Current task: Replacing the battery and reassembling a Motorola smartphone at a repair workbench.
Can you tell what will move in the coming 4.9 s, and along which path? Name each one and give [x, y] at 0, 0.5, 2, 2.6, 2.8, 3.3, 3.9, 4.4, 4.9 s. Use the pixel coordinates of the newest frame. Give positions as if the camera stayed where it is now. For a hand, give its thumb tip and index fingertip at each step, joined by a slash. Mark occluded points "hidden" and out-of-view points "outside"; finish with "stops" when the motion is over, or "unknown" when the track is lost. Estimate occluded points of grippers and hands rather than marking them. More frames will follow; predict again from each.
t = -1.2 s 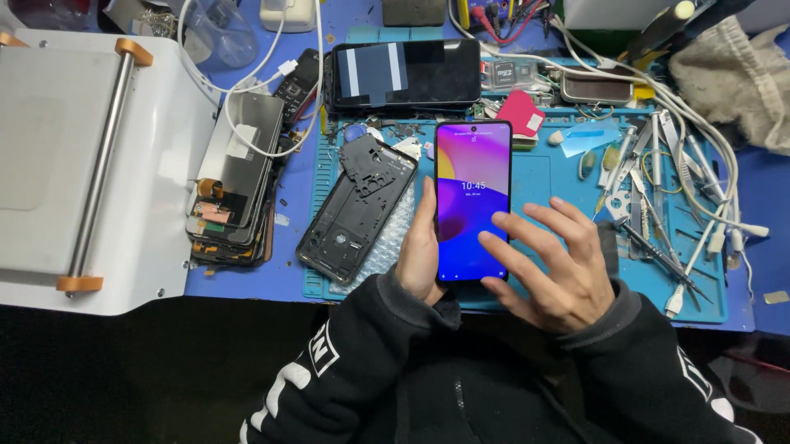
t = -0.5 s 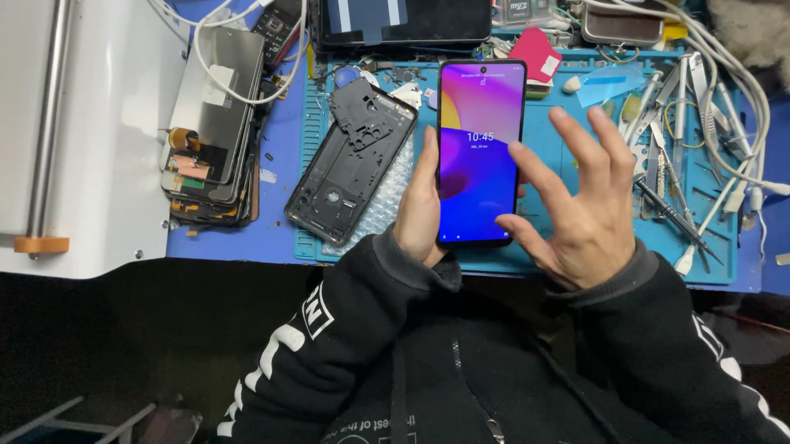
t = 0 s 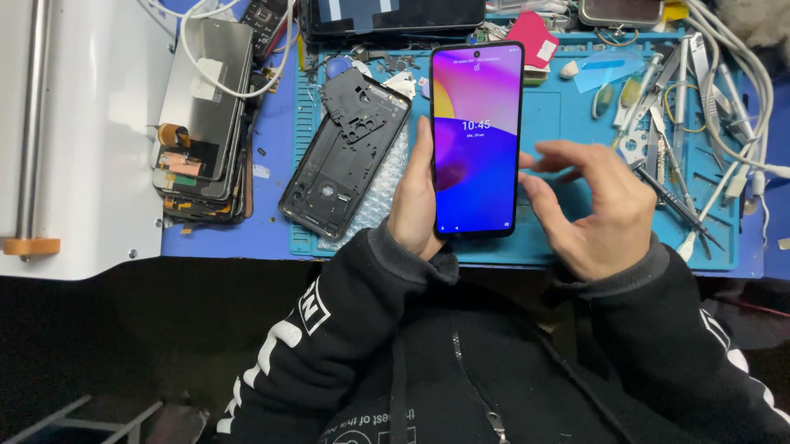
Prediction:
black Motorola smartphone: [475, 141] [486, 155] [493, 158] [482, 149] [483, 149] [481, 150] [488, 156] stops
left hand: [420, 117]/[503, 134] [438, 122]/[523, 158] [439, 120]/[536, 147] [429, 122]/[513, 137] [429, 123]/[511, 137] [426, 121]/[518, 140] [433, 121]/[528, 151] [434, 122]/[528, 154] [437, 120]/[534, 156]
right hand: [529, 181]/[545, 142] [542, 154]/[535, 156] [551, 156]/[547, 164] [545, 181]/[554, 164] [506, 227]/[502, 206] [563, 166]/[561, 164] [549, 165]/[547, 159] [545, 154]/[542, 159] [544, 152]/[542, 162]

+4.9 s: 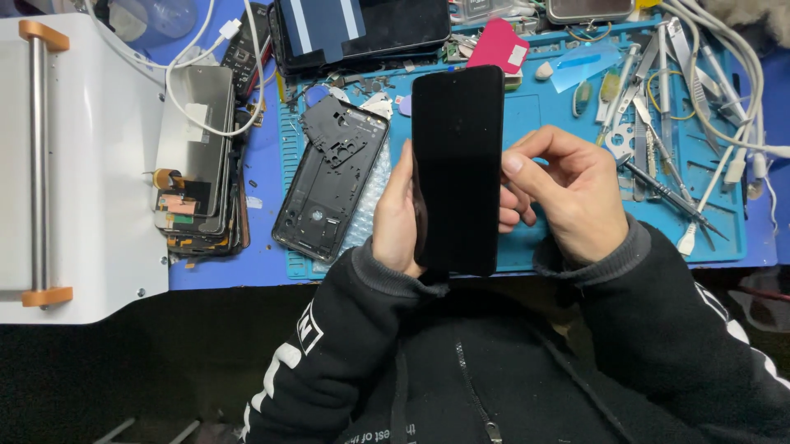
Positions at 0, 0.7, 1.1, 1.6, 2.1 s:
left hand: [401, 139]/[501, 164] [399, 139]/[499, 163] [394, 139]/[476, 154] stops
right hand: [511, 160]/[511, 168] [524, 157]/[520, 164] [461, 257]/[455, 222] [469, 240]/[452, 209] [472, 247]/[453, 212]

